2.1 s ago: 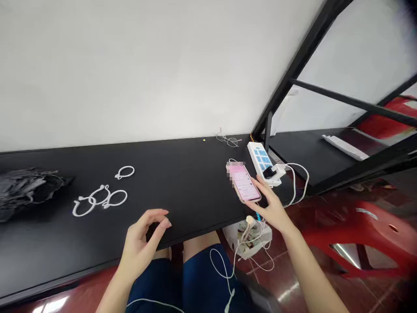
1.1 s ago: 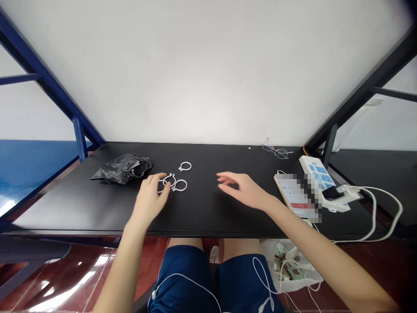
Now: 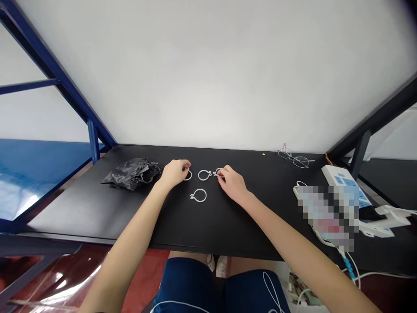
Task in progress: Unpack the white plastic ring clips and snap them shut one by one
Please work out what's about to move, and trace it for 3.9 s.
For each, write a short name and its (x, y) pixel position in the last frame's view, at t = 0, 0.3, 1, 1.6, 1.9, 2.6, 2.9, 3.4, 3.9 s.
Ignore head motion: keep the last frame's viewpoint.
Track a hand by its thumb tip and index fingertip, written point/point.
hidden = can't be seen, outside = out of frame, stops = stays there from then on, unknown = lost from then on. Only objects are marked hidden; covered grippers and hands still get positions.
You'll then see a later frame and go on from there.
black plastic bag: (133, 173) (133, 173) (139, 173) (170, 174) (168, 174) (163, 173) (158, 172) (156, 171) (160, 174)
bunch of white ring clips: hidden hidden hidden hidden hidden (176, 176) (180, 174) (184, 186) (184, 186)
left hand: (185, 171)/(191, 167) (191, 169)/(193, 164) (123, 169)/(118, 169) (162, 164)/(156, 166) (162, 163)/(158, 165) (152, 161)/(150, 162) (143, 161)/(142, 161) (147, 159)/(147, 159) (151, 160)/(151, 162)
right hand: (219, 176)/(217, 177) (219, 177)/(217, 180) (214, 175)/(212, 176) (190, 183)/(180, 179) (176, 185)/(174, 176) (183, 180)/(180, 171) (187, 178)/(185, 170) (171, 179)/(167, 182) (159, 182)/(155, 179)

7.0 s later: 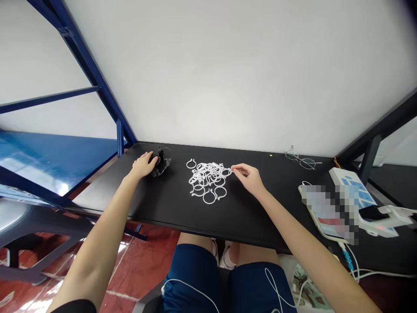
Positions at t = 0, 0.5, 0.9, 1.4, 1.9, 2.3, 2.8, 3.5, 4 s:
white plastic ring clip: (220, 192) (223, 190) (230, 181) (235, 173) (233, 180) (236, 175) (233, 176) (257, 168) hidden
bunch of white ring clips: (207, 177) (212, 176) (201, 167) (202, 170) stops
right hand: (235, 170)/(232, 170) (228, 188)/(229, 189) (233, 178)/(235, 181) (236, 171)/(236, 172) (230, 181)/(229, 174) (234, 175)/(233, 173) (233, 176)/(232, 174) (255, 164)/(253, 164) (253, 168)/(250, 164)

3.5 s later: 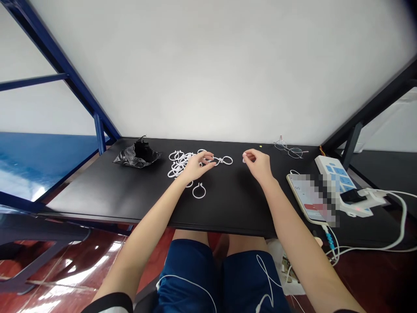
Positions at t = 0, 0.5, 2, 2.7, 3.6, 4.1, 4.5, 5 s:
white plastic ring clip: (227, 160) (227, 160) (218, 164) (218, 165) (238, 154) stops
left hand: (216, 164)/(214, 156) (214, 163)/(212, 161) (221, 168)/(221, 166) (219, 169)/(219, 168) (212, 158)/(210, 157) (209, 159)/(209, 159) (210, 162)/(210, 161) (211, 170)/(215, 171)
right hand: (244, 154)/(242, 155) (242, 158)/(240, 155) (221, 168)/(220, 165) (220, 168)/(219, 169) (235, 161)/(234, 160) (231, 166)/(232, 161) (234, 161)/(233, 155) (234, 160)/(230, 156)

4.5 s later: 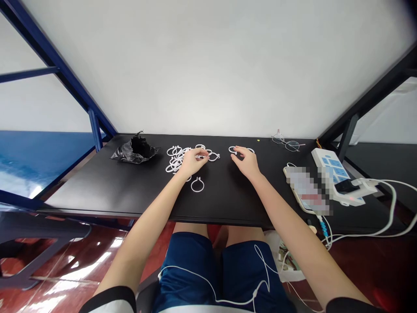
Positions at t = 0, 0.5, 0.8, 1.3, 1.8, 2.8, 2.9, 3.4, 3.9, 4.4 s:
white plastic ring clip: (212, 156) (214, 160) (212, 160) (212, 153) (214, 158) (215, 164) (215, 164) (215, 164) (219, 159) (228, 156)
left hand: (208, 157)/(208, 155) (210, 165)/(214, 166) (209, 166)/(214, 168) (209, 153)/(210, 149) (214, 157)/(215, 156) (218, 161)/(218, 160) (218, 161)/(218, 160) (218, 162)/(218, 161) (211, 156)/(213, 154) (209, 160)/(213, 159)
right hand: (233, 155)/(231, 150) (232, 154)/(229, 151) (232, 155)/(228, 152) (228, 154)/(226, 152) (222, 163)/(219, 159) (220, 164)/(221, 162) (220, 163)/(221, 162) (220, 163)/(221, 162) (223, 158)/(225, 157) (232, 160)/(234, 161)

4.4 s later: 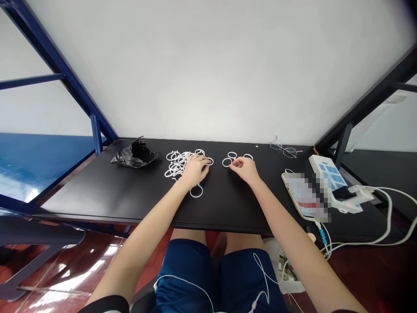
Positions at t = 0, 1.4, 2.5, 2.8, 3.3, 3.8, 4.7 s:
white plastic ring clip: hidden (218, 175) (218, 171) (217, 172) (217, 171) (237, 158) (237, 167)
left hand: (207, 166)/(212, 164) (209, 170)/(213, 171) (217, 166)/(218, 167) (217, 167)/(218, 168) (216, 166)/(218, 167) (210, 160)/(209, 156) (207, 169)/(211, 168)
right hand: (230, 166)/(232, 166) (222, 171)/(219, 170) (217, 168)/(219, 167) (216, 169)/(218, 168) (216, 170)/(218, 167) (238, 158)/(240, 157) (242, 162)/(242, 157)

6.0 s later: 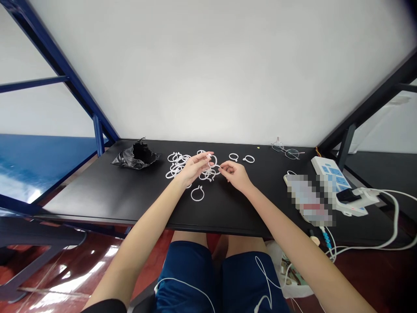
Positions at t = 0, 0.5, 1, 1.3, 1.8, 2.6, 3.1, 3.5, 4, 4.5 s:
white plastic ring clip: (216, 169) (219, 165) (220, 166) (222, 162) (223, 166) (222, 172) (220, 173) (219, 174) (216, 170) (216, 171)
left hand: (210, 159)/(213, 154) (208, 156)/(209, 151) (214, 164)/(214, 162) (212, 163)/(212, 161) (203, 153)/(204, 148) (219, 172)/(220, 169) (221, 175)/(218, 174) (220, 175)/(218, 174) (217, 166)/(216, 165) (217, 168)/(214, 168)
right hand: (219, 169)/(220, 169) (222, 165)/(223, 164) (222, 165)/(222, 163) (227, 160)/(226, 159) (223, 166)/(223, 166) (225, 170)/(224, 171) (224, 170)/(223, 172) (222, 170)/(222, 172) (217, 177)/(216, 165) (215, 179)/(214, 169)

